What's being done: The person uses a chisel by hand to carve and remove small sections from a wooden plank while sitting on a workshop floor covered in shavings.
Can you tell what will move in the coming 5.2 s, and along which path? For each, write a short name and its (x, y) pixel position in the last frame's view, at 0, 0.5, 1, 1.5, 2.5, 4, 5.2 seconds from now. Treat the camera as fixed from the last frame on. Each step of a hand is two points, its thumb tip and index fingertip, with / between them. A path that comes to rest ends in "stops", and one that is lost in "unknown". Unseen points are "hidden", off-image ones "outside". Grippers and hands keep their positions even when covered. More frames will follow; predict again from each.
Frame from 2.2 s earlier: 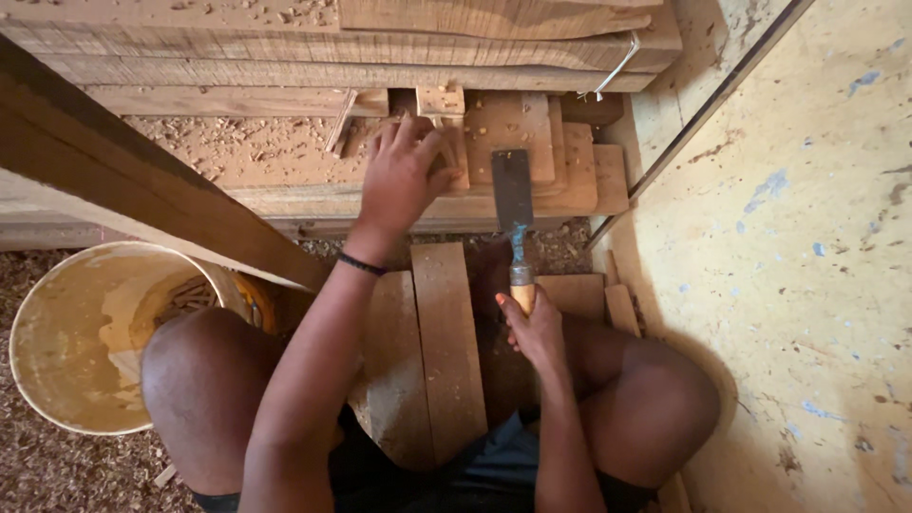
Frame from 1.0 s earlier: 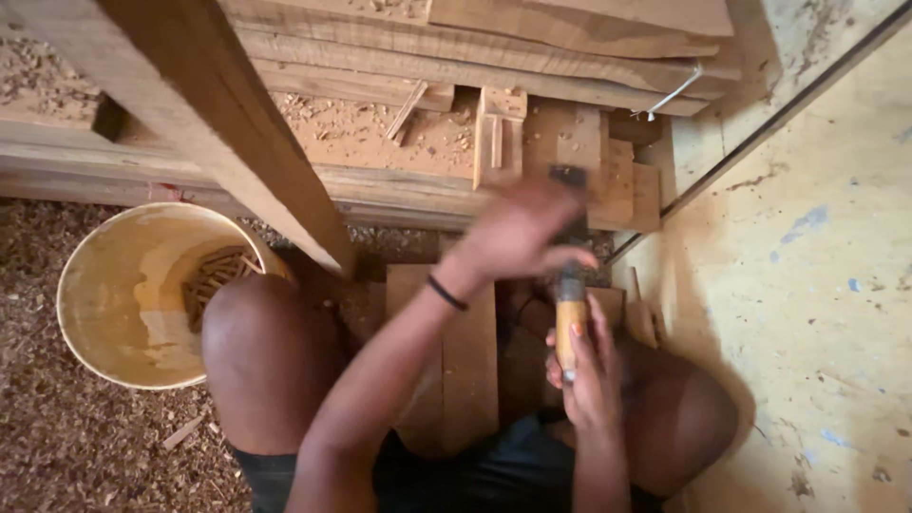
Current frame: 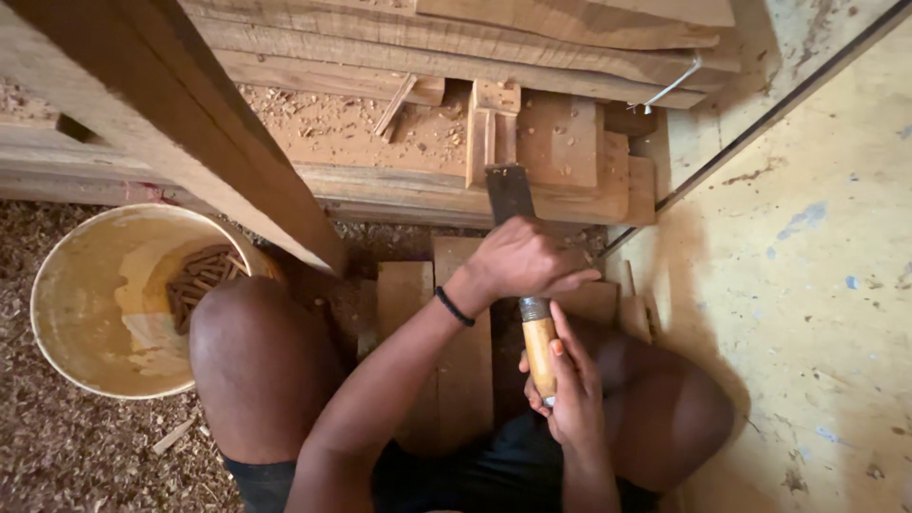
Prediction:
wide chisel with wooden handle: (527, 276) (524, 271) (516, 251) (517, 228) (542, 242) (542, 270) (524, 252)
left hand: (594, 277)/(563, 266) (589, 262)/(552, 255) (579, 236)/(555, 232) (576, 219)/(557, 212) (605, 249)/(563, 236) (610, 261)/(572, 256) (585, 242)/(560, 236)
right hand: (558, 342)/(552, 305) (548, 339)/(548, 299) (536, 316)/(540, 282) (529, 287)/(535, 252) (565, 305)/(567, 265) (571, 338)/(570, 294) (538, 318)/(546, 278)

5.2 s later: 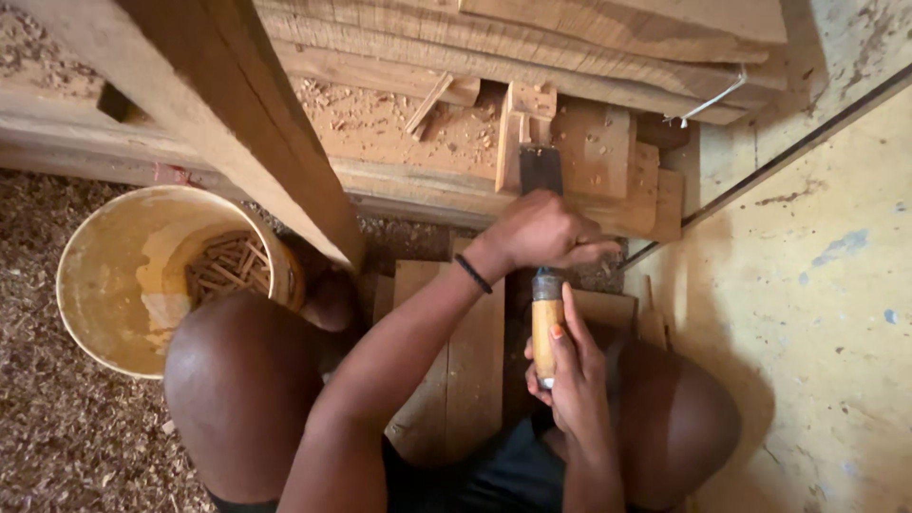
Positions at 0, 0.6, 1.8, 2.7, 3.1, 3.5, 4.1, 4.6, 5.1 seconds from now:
wide chisel with wooden handle: (546, 259) (535, 232) (568, 264) (570, 269) (573, 270) (593, 283) (569, 289) (570, 288) (564, 283)
left hand: (610, 253)/(583, 245) (601, 225)/(600, 208) (530, 177)/(520, 149) (527, 174)/(527, 121) (522, 176)/(513, 120) (624, 270)/(616, 206) (633, 294)/(592, 278) (636, 293)/(592, 276) (629, 256)/(601, 257)
right hand: (556, 328)/(565, 287) (533, 298)/(552, 256) (555, 332)/(581, 295) (559, 337)/(584, 299) (567, 336)/(589, 299) (605, 355)/(612, 315) (599, 362)/(596, 320) (602, 364)/(598, 321) (594, 360)/(595, 315)

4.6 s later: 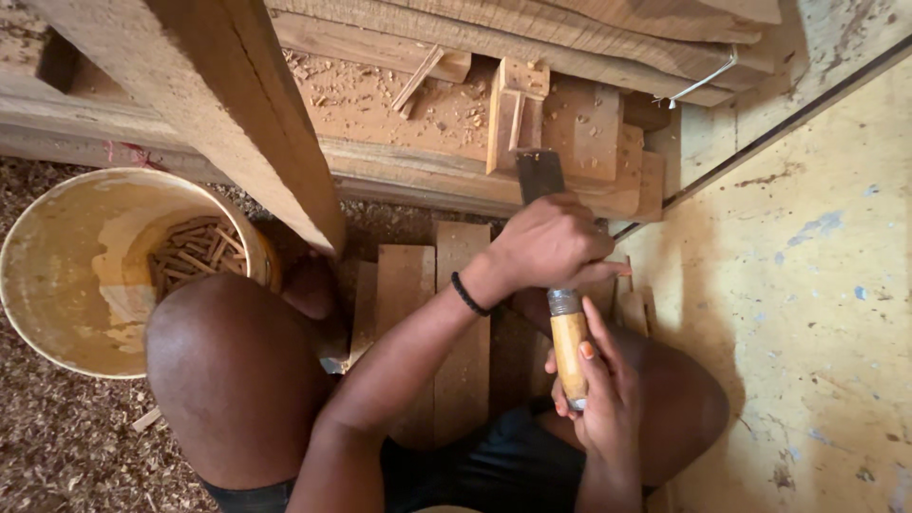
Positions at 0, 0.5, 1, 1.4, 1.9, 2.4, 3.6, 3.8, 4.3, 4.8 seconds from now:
wide chisel with wooden handle: (557, 271) (552, 265) (546, 260) (538, 257) (526, 255) (525, 222) (547, 221) (553, 256) (555, 265) (554, 269)
left hand: (623, 275)/(579, 258) (617, 238)/(588, 240) (607, 241)/(582, 235) (598, 242)/(570, 233) (584, 242)/(575, 235) (585, 200)/(575, 203) (607, 233)/(578, 218) (620, 260)/(594, 247) (623, 266)/(584, 254) (624, 272)/(582, 260)
right hand: (589, 345)/(583, 303) (581, 342)/(581, 297) (558, 331)/(569, 288) (545, 327)/(557, 286) (526, 331)/(544, 285) (528, 294)/(542, 249) (562, 281)/(559, 241) (576, 323)/(575, 279) (585, 334)/(581, 290) (584, 338)/(579, 294)

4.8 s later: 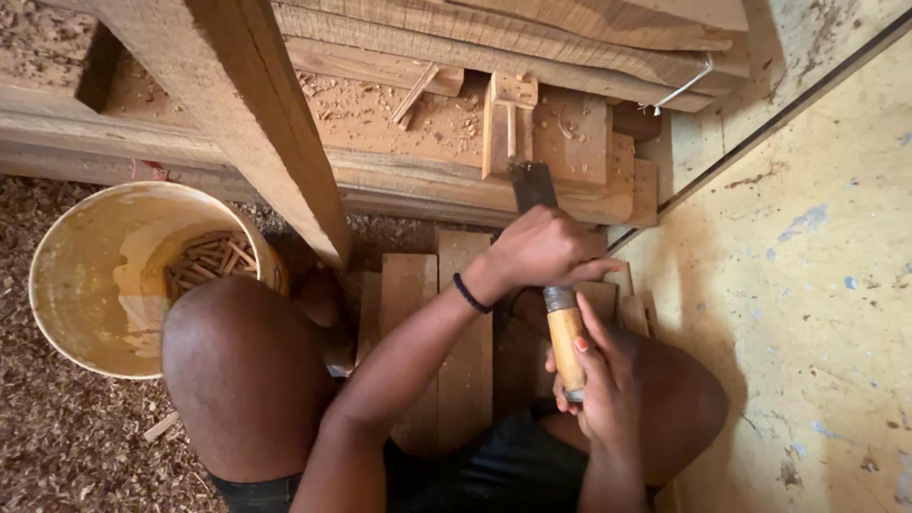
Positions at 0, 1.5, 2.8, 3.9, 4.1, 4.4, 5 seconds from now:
wide chisel with wooden handle: (551, 272) (540, 258) (535, 220) (571, 271) (569, 270) (565, 268) (561, 265)
left hand: (618, 271)/(578, 262) (601, 239)/(581, 233) (597, 214)/(578, 201) (639, 262)/(604, 255) (637, 261)/(600, 254) (635, 256)/(599, 247) (624, 236)/(594, 235)
right hand: (582, 338)/(578, 297) (554, 322)/(561, 281) (551, 281)/(555, 246) (611, 335)/(601, 296) (608, 334)/(599, 295) (603, 333)/(596, 293) (586, 333)/(590, 288)

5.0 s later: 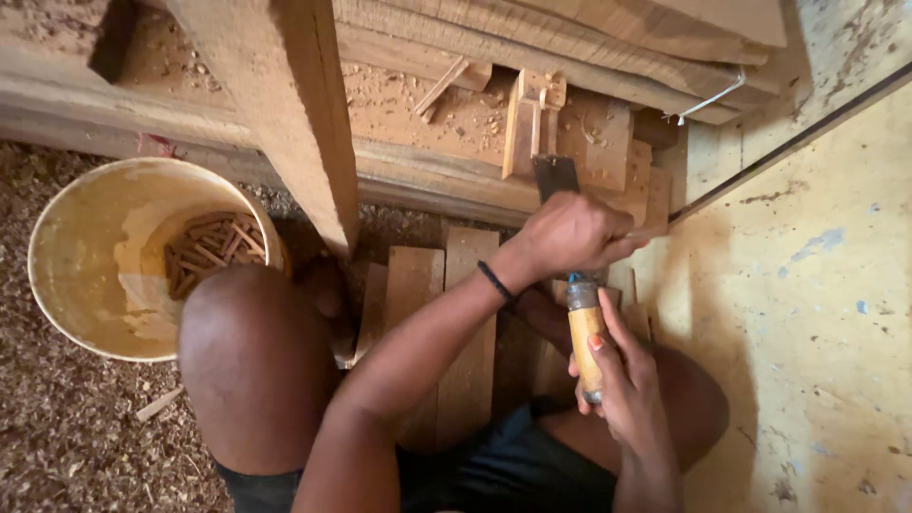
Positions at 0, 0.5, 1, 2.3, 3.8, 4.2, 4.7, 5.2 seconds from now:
wide chisel with wooden handle: (574, 269) (557, 255) (554, 248) (551, 222) (578, 264) (603, 269) (586, 282) (557, 279)
left hand: (642, 245)/(610, 242) (623, 233)/(590, 230) (615, 232)/(588, 225) (622, 223)/(596, 204) (535, 179)/(534, 143) (525, 168)/(526, 122) (560, 181)/(533, 112) (625, 283)/(591, 269)
right hand: (596, 339)/(601, 294) (569, 326)/(581, 283) (565, 317)/(575, 276) (571, 280)/(571, 244) (585, 338)/(589, 302) (604, 342)/(616, 305) (594, 348)/(605, 313) (581, 351)/(579, 312)

